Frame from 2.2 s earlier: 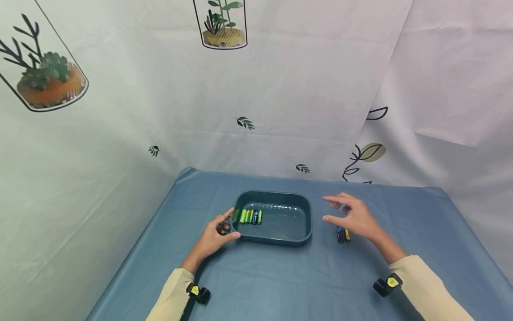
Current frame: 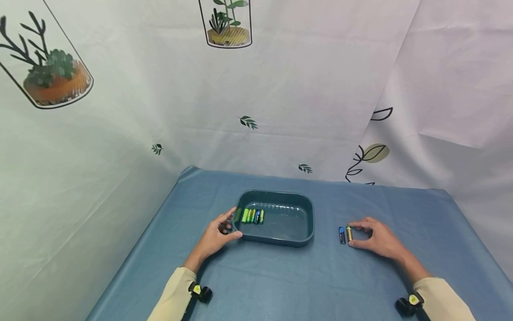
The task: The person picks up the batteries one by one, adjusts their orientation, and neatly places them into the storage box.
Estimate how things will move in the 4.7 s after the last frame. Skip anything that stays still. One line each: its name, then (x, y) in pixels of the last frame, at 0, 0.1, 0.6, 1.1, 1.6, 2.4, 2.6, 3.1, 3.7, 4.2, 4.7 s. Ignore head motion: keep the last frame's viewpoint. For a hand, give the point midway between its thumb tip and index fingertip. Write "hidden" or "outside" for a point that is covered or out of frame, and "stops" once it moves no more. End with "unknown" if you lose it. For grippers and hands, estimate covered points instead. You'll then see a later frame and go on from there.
yellow battery: (350, 234) (349, 234) (351, 228) (344, 214) (329, 206) (306, 201) (301, 201) (289, 201) (277, 204) (273, 202) (269, 204)
right hand: (347, 237) (347, 237) (349, 230) (342, 217) (327, 208) (303, 202) (298, 203) (286, 203) (274, 207) (268, 205) (265, 206)

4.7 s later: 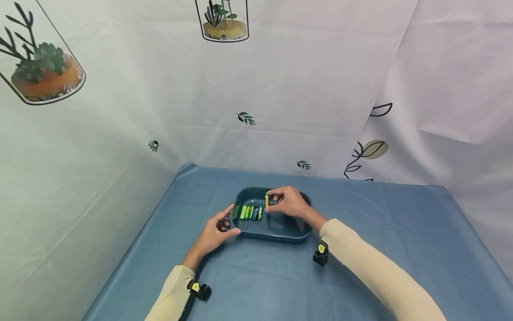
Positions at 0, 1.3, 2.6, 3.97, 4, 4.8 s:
yellow battery: (267, 202) (265, 210) stops
right hand: (263, 204) (260, 212) (258, 214) (324, 209) (326, 210) (338, 229)

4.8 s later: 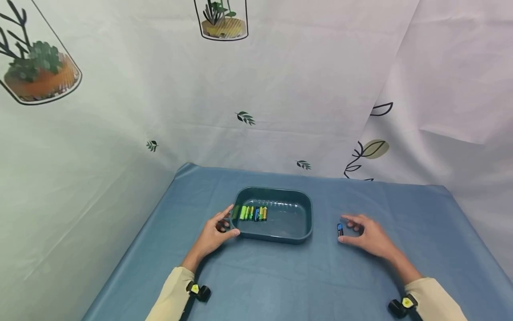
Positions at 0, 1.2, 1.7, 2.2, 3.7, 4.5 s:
blue and black battery: (340, 232) (341, 233) (342, 229) (341, 217) (313, 200) (297, 202)
right hand: (338, 229) (338, 236) (340, 232) (339, 220) (309, 202) (294, 205)

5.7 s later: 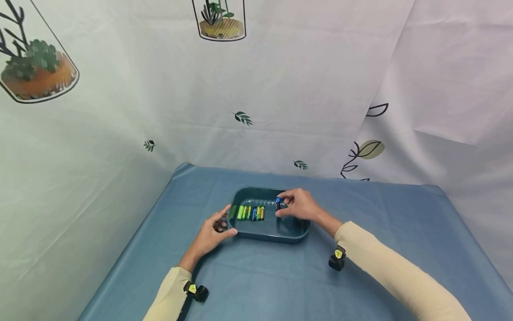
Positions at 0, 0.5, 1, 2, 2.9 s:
blue and black battery: (278, 204) (273, 206) (269, 209) stops
right hand: (274, 208) (268, 208) (263, 212) (261, 216) (260, 212)

